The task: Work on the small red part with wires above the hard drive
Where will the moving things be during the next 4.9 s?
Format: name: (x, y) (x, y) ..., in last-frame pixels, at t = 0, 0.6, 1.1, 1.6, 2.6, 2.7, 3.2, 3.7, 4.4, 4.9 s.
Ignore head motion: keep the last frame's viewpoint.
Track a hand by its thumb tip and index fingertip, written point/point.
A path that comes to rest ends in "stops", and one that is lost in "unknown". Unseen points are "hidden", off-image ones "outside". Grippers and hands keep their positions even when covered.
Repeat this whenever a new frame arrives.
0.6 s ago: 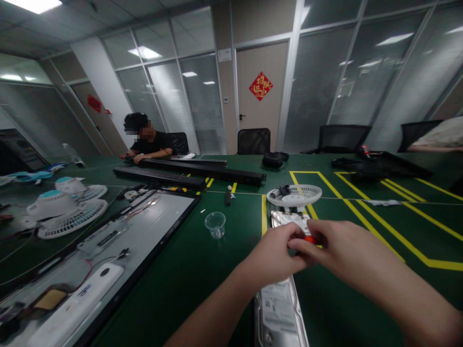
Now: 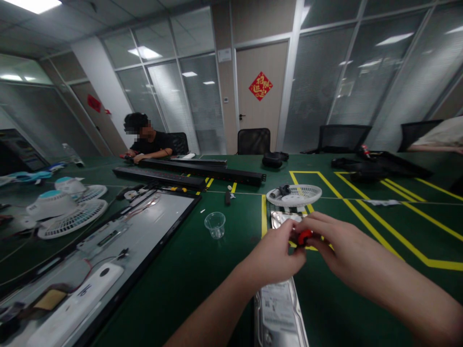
left hand: (306, 252)/(308, 239) (317, 266)/(308, 248) (308, 250)/(310, 231) (319, 265)/(310, 244) (316, 260)/(312, 237) (317, 262)/(313, 238) (310, 254)/(310, 240) (316, 259)/(312, 236) (309, 252)/(313, 245) (316, 260)/(315, 240)
right hand: (313, 236)/(296, 238) (291, 239)/(308, 243) (314, 235)/(297, 234) (293, 236)/(307, 241) (303, 233)/(304, 238) (299, 234)/(308, 239) (296, 239)/(307, 236) (308, 234)/(304, 238) (305, 240)/(296, 230) (301, 235)/(309, 241)

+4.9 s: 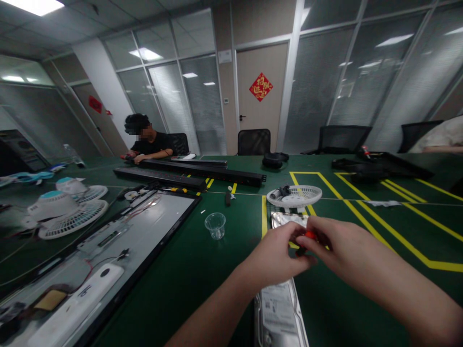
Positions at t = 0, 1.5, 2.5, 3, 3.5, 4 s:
left hand: (316, 261)/(315, 241) (319, 267)/(311, 245) (316, 258)/(314, 235) (312, 255)/(309, 248) (307, 248)/(313, 240) (319, 265)/(315, 244)
right hand: (302, 236)/(310, 242) (293, 234)/(316, 246) (303, 234)/(306, 237) (295, 238)/(313, 242) (313, 233)/(301, 237) (294, 235)/(313, 244)

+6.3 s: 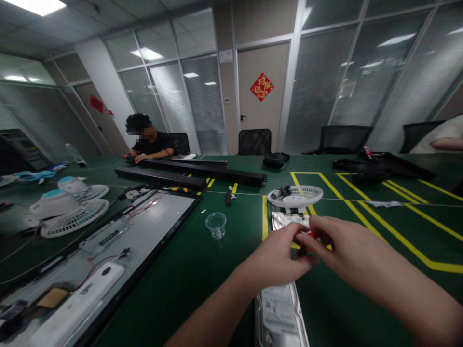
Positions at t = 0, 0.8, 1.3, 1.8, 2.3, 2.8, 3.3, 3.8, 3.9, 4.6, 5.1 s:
left hand: (319, 262)/(317, 238) (307, 245)/(312, 241) (320, 263)/(317, 241) (312, 250)/(313, 242) (317, 258)/(315, 238) (315, 259)/(311, 247) (315, 255)/(315, 237) (316, 260)/(309, 248) (314, 256)/(311, 248) (318, 260)/(311, 243) (311, 255)/(311, 238)
right hand: (302, 234)/(310, 240) (314, 233)/(304, 236) (299, 232)/(310, 242) (300, 237)/(307, 235) (307, 235)/(306, 240) (295, 238)/(315, 247) (311, 235)/(304, 239) (294, 237)/(315, 247) (297, 239)/(309, 239) (303, 238)/(308, 241) (314, 238)/(299, 239)

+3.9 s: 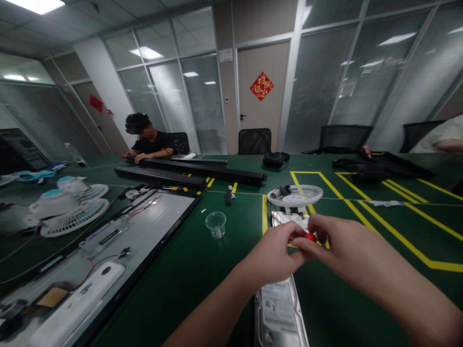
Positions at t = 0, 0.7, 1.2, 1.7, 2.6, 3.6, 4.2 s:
left hand: (314, 255)/(311, 247) (318, 260)/(311, 242) (311, 254)/(311, 237) (313, 258)/(307, 245) (315, 260)/(308, 246) (311, 256)/(308, 245) (316, 263)/(312, 242)
right hand: (297, 238)/(309, 238) (303, 237)/(308, 241) (314, 237)/(299, 238) (295, 238)/(315, 245) (295, 237)/(310, 242) (296, 241)/(310, 241) (299, 235)/(306, 240)

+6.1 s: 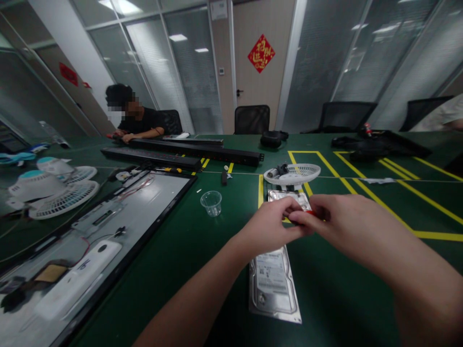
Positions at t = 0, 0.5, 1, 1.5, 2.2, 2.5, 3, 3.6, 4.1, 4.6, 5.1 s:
left hand: (312, 232)/(304, 221) (303, 221)/(308, 212) (312, 234)/(305, 221) (301, 220)/(307, 213) (303, 223)/(307, 219) (301, 219)/(307, 211) (309, 232)/(306, 220) (306, 222)/(308, 210) (305, 224)/(302, 213) (309, 223)/(311, 209) (305, 226)/(306, 219)
right hand: (291, 213)/(311, 219) (312, 206)/(297, 207) (289, 209)/(309, 221) (313, 208)/(296, 209) (294, 213)/(302, 208) (310, 206)/(294, 210) (288, 210)/(308, 216) (309, 208)/(296, 207) (293, 214)/(305, 213) (307, 209)/(298, 209) (292, 213)/(306, 213)

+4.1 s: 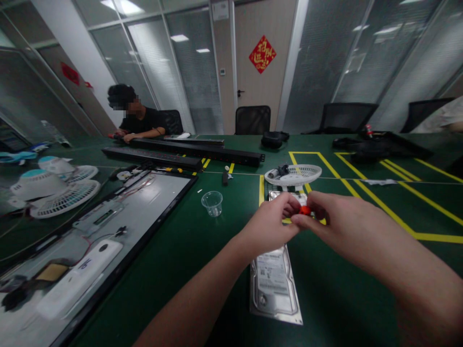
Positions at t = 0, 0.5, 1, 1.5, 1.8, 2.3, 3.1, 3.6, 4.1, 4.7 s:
left hand: (306, 226)/(304, 214) (310, 224)/(313, 210) (307, 227)/(308, 221) (313, 228)/(310, 211) (309, 230)/(306, 217) (307, 224)/(308, 213) (301, 220)/(306, 213) (316, 233)/(307, 217) (303, 220)/(308, 209) (312, 233)/(306, 222)
right hand: (295, 215)/(307, 214) (309, 210)/(300, 210) (294, 214)/(308, 215) (306, 210)/(300, 211) (292, 213)/(307, 217) (311, 209)/(297, 209) (310, 211)/(297, 209) (293, 207)/(311, 216) (311, 211)/(294, 208) (290, 211)/(308, 217)

